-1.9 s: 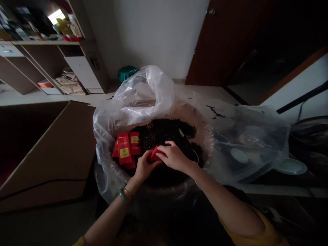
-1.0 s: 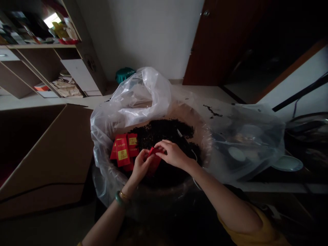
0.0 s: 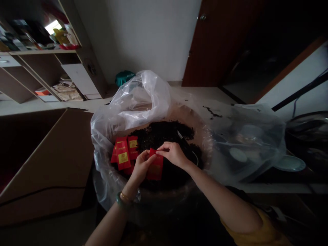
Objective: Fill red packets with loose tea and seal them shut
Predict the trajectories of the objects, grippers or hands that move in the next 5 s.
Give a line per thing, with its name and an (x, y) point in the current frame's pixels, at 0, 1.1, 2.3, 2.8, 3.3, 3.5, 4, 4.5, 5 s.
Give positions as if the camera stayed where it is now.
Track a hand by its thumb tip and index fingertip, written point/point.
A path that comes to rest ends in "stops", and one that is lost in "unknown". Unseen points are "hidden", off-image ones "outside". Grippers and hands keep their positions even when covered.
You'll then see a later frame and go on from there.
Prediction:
red tea packet with yellow label: (155, 165) (148, 165) (149, 167) (148, 165) (146, 167) (149, 167) (145, 174) (129, 163) (128, 168)
black handheld heat sealer with white cord: (185, 143) (163, 147) (156, 150) (157, 149) (160, 146) (156, 147) stops
left hand: (158, 156)/(155, 155) (158, 157)/(157, 155) (160, 159)/(158, 158) (153, 152)/(152, 153) (149, 150)/(150, 152) (150, 150)/(152, 154) (153, 155)/(153, 159) (133, 149)/(134, 152) (124, 151)/(117, 143)
right hand: (155, 152)/(155, 152) (162, 153)/(160, 144) (160, 155)/(156, 147) (160, 152)/(158, 146) (160, 150)/(160, 145) (154, 152)/(154, 153) (154, 158)/(153, 161) (160, 147)/(158, 149) (161, 146)/(159, 148)

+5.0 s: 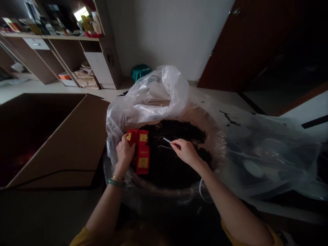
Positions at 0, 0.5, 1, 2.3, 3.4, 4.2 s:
red tea packet with yellow label: (131, 142) (166, 159) (160, 159) (161, 153) (161, 158) (152, 154)
left hand: (134, 142)/(129, 134) (167, 153)/(165, 149) (162, 154)/(160, 154) (151, 145)/(154, 147) (160, 164)/(160, 149) (154, 158)/(148, 145)
right hand: (172, 144)/(169, 146) (165, 149)/(163, 135) (166, 148)/(163, 150) (163, 147)/(162, 155) (162, 149)/(151, 156) (163, 163)/(159, 144)

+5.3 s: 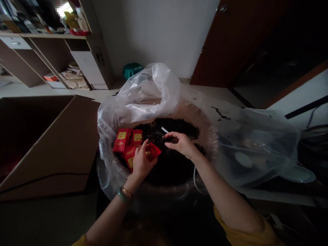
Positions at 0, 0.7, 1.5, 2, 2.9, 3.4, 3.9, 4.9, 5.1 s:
red tea packet with yellow label: (152, 152) (155, 154) (150, 159) (152, 161) (152, 166) (149, 161) (154, 160) (153, 149) (154, 149)
left hand: (154, 156)/(149, 141) (152, 155)/(157, 147) (147, 146)/(151, 147) (150, 145)/(153, 147) (145, 155)/(151, 157) (145, 149)/(150, 152) (149, 149)/(154, 150) (158, 155)/(155, 148) (156, 155)/(154, 146)
right hand: (164, 144)/(163, 138) (161, 139)/(162, 134) (156, 147)/(151, 144) (155, 152)/(154, 145) (160, 168)/(154, 159) (160, 155)/(156, 156) (159, 144)/(159, 141) (158, 149)/(154, 143) (156, 154)/(156, 148)

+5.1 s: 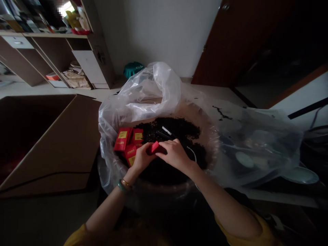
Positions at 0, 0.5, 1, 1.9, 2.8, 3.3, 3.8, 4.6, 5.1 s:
red tea packet with yellow label: (154, 148) (154, 155) (153, 155) (155, 157) (154, 155) (154, 155) (156, 162) (152, 158) (151, 155)
left hand: (156, 154)/(155, 146) (158, 163)/(159, 149) (159, 160)/(156, 146) (159, 161)/(156, 143) (159, 160)/(154, 141) (161, 161)/(159, 151) (165, 167)/(161, 161) (163, 158)/(159, 155) (160, 155)/(158, 150)
right hand: (156, 154)/(156, 147) (156, 162)/(152, 160) (165, 144)/(163, 144) (169, 152)/(165, 152) (165, 145)/(163, 144) (155, 151)/(157, 151) (153, 149)/(154, 151) (168, 140)/(171, 130) (169, 138)/(168, 129)

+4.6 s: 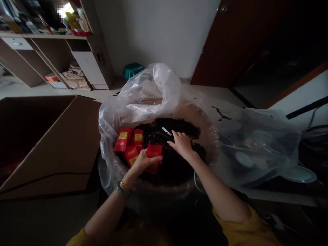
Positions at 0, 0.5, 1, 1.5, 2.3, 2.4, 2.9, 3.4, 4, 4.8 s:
black handheld heat sealer with white cord: (172, 136) (171, 133) (161, 146) (160, 147) (160, 145) (160, 145) (161, 145) (162, 144) (173, 137) (168, 139)
left hand: (164, 158)/(160, 155) (161, 155)/(159, 150) (162, 155)/(161, 151) (164, 156)/(161, 154) (164, 155)/(162, 153) (164, 155)/(161, 153) (163, 154)/(161, 152) (159, 148)/(158, 148) (155, 144)/(154, 146) (158, 146)/(157, 146)
right hand: (169, 140)/(171, 131) (169, 138)/(168, 129) (159, 151)/(159, 141) (158, 151)/(159, 145) (159, 149)/(160, 143) (159, 149)/(160, 143) (160, 149)/(160, 144) (160, 148)/(161, 144) (168, 140)/(171, 134) (160, 146)/(158, 147)

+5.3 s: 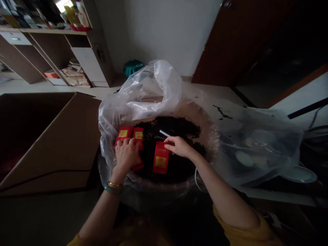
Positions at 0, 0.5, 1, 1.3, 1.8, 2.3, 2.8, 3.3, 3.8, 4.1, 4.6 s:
red tea packet with yellow label: (136, 162) (148, 160) outside hidden hidden hidden hidden hidden hidden hidden hidden
red tea packet with yellow label: (161, 159) (154, 166) (4, 115) hidden hidden hidden hidden hidden hidden hidden hidden
red tea packet with yellow label: (138, 135) (138, 135) (138, 135) (138, 135) (137, 138) (157, 154) (158, 155) (157, 155) (156, 146) (154, 149) (152, 151)
left hand: (139, 144)/(138, 141) (152, 149)/(154, 151) (11, 138)/(43, 122) (115, 134)/(112, 131) (140, 142)/(135, 133) (154, 146)/(156, 148) (156, 144)/(156, 147) (155, 144)/(155, 146) (158, 150)/(158, 147) (153, 149)/(157, 145) (151, 149)/(156, 157)
right hand: (164, 146)/(162, 147) (154, 153)/(154, 151) (164, 136)/(165, 137) (158, 142)/(159, 142) (154, 151)/(153, 144) (159, 145)/(156, 135) (164, 143)/(157, 135) (162, 144)/(156, 136) (161, 143)/(162, 149) (160, 144)/(162, 150) (156, 152)/(156, 155)

